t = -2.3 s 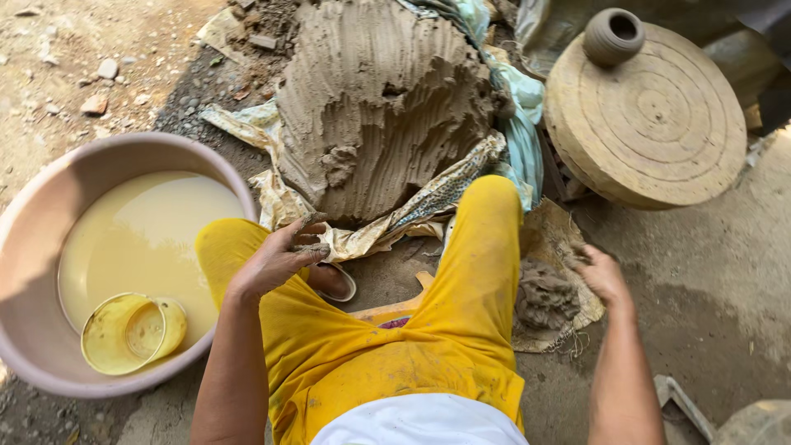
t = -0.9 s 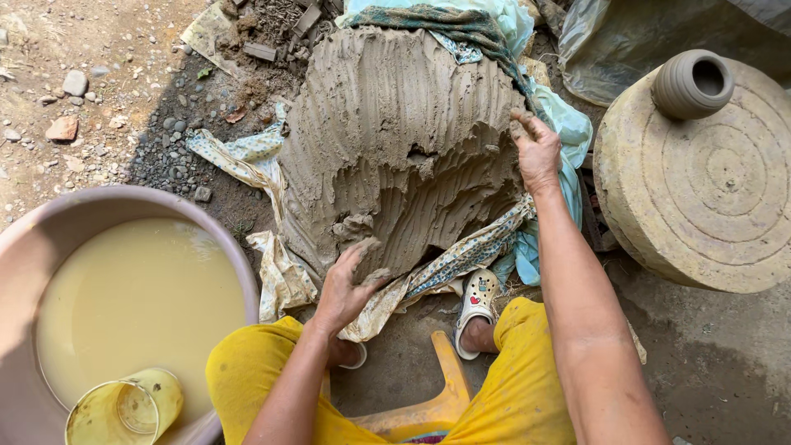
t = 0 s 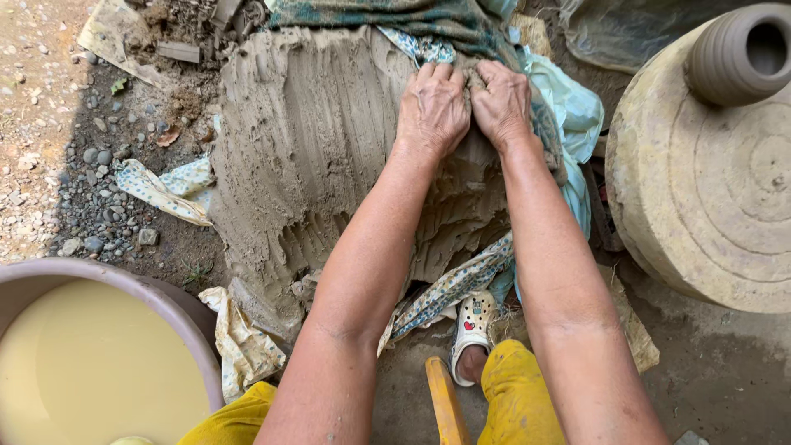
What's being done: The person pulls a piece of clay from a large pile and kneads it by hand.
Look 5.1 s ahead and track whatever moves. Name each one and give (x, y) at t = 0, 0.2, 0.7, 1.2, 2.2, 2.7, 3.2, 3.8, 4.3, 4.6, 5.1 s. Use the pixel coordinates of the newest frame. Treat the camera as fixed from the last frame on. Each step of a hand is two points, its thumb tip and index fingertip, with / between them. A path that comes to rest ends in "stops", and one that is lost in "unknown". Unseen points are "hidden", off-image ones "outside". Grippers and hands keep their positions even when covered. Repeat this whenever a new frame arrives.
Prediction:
lump of wet clay: hidden (470, 93) (454, 147) (400, 281) (352, 278) (345, 380) outside outside outside outside outside
left hand: (456, 94)/(455, 84) (459, 94)/(449, 105) (452, 141)/(435, 153) (404, 299)/(398, 295) (378, 314)/(339, 268) (346, 411)/(295, 364) outside outside outside outside outside
right hand: (479, 83)/(476, 70) (473, 93)/(470, 92) (469, 145)/(465, 152) (415, 287)/(417, 279) (371, 303)/(382, 250) (381, 425)/(388, 363) outside outside outside outside outside

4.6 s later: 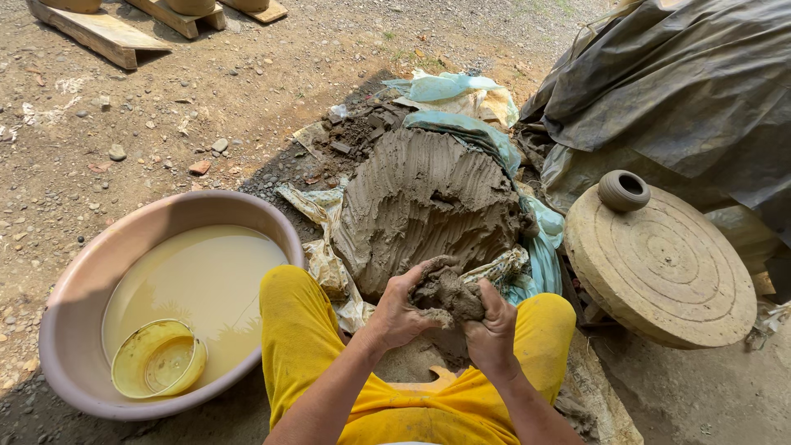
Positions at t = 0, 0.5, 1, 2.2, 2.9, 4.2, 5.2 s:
lump of wet clay: (447, 298) (412, 286) (447, 298) (461, 293) (434, 294) (453, 276) (426, 271)
left hand: (453, 319)/(446, 262) (374, 254)/(382, 264) (393, 271)/(392, 235) (420, 297)/(403, 247) (422, 279)/(422, 267) (447, 298)/(440, 273) (424, 278)/(415, 258)
right hand: (461, 308)/(464, 285) (450, 325)/(512, 241) (467, 297)/(474, 284) (476, 282)/(493, 261) (496, 309)/(530, 232) (470, 288)/(486, 270) (445, 293)/(479, 244)

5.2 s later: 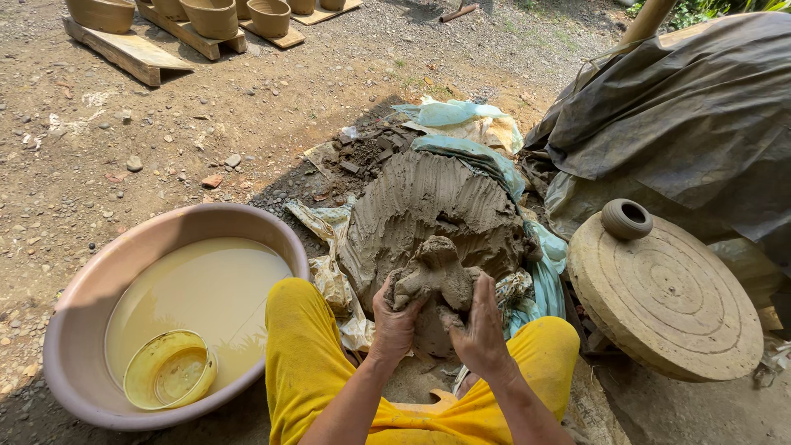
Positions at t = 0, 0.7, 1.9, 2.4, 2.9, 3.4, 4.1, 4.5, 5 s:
lump of wet clay: (433, 287) (453, 297) (422, 303) (433, 301) (431, 312) (450, 318) (446, 302) (437, 303) (423, 317)
left hand: (430, 292)/(422, 273) (430, 303)/(426, 272) (414, 290)/(401, 270) (424, 297)/(413, 272) (424, 318)/(422, 284) (365, 286)/(395, 242) (440, 306)/(435, 282) (442, 301)/(419, 250) (400, 283)/(382, 262)
right hand: (450, 310)/(485, 262) (468, 320)/(485, 295) (465, 322)/(497, 242) (453, 308)/(462, 287) (452, 314)/(460, 299) (469, 323)/(475, 300) (462, 315)/(471, 288) (437, 310)/(450, 290) (441, 342)/(459, 248)

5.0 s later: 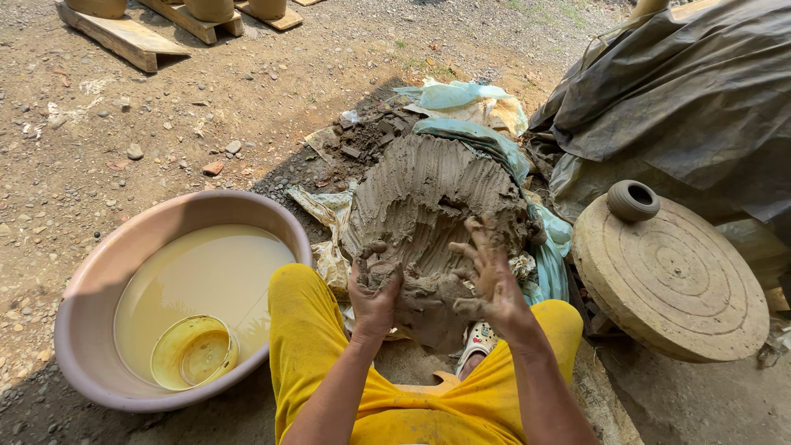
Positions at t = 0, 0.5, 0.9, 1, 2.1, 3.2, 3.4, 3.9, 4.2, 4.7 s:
lump of wet clay: (426, 305) (429, 287) (432, 305) (433, 309) (441, 316) (436, 292) (441, 296) (420, 280) (417, 281) (429, 288)
left hand: (402, 272)/(384, 251) (372, 269)/(390, 262) (394, 300)/(404, 248) (409, 323)/(418, 266) (430, 298)/(426, 280) (424, 273)/(420, 255) (427, 273)/(423, 257) (415, 275)/(400, 260) stops
right hand: (443, 331)/(461, 235) (446, 311)/(457, 271) (450, 314)/(455, 284) (449, 317)/(446, 282) (460, 310)/(467, 291) (470, 304)/(486, 259) (483, 294)/(484, 256) (440, 320)/(432, 291) (424, 317)/(427, 294) (427, 326)/(480, 264)

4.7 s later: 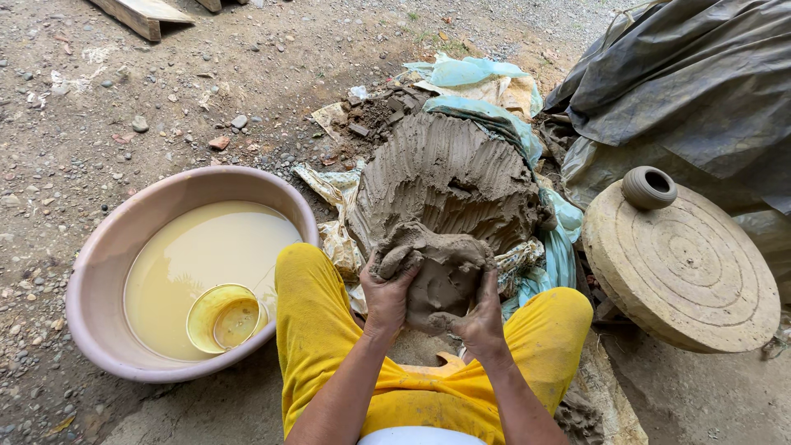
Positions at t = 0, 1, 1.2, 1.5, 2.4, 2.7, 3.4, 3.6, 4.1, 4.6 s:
lump of wet clay: (434, 274) (443, 269) (448, 269) (454, 271) (438, 278) (433, 273) (423, 278) (423, 287) (434, 294) (420, 279)
left hand: (416, 263)/(403, 244) (425, 266)/(418, 244) (432, 271)/(424, 247) (444, 303)/(409, 255) (434, 284)/(419, 255) (434, 284)/(418, 257) (421, 280)/(406, 255) (423, 286)/(405, 262) (438, 300)/(424, 276) (422, 286)/(404, 258)
right hand: (431, 313)/(487, 251) (463, 317)/(502, 260) (455, 282)/(475, 254) (478, 265)/(492, 237) (488, 310)/(506, 285) (457, 322)/(453, 290) (485, 329)/(494, 322) (593, 282)/(595, 272) (624, 221)/(744, 215) (472, 269)/(471, 222)

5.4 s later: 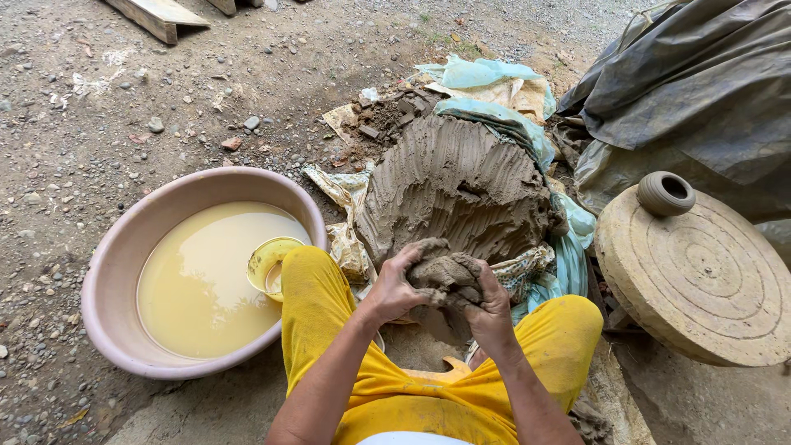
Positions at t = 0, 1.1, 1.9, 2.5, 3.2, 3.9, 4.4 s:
lump of wet clay: (445, 279) (455, 273) (436, 282) (440, 271) (469, 258) (461, 263) (463, 264)
left hand: (439, 293)/(433, 242) (412, 272)/(417, 243) (448, 280)/(439, 260) (399, 249)/(404, 235) (387, 247)/(384, 221) (429, 252)/(435, 248) (462, 293)/(435, 227)
right hand: (456, 294)/(459, 261) (471, 282)/(487, 260) (446, 287)/(456, 256) (423, 314)/(487, 244) (486, 274)/(522, 253) (481, 285)/(515, 259) (484, 289)/(505, 250)

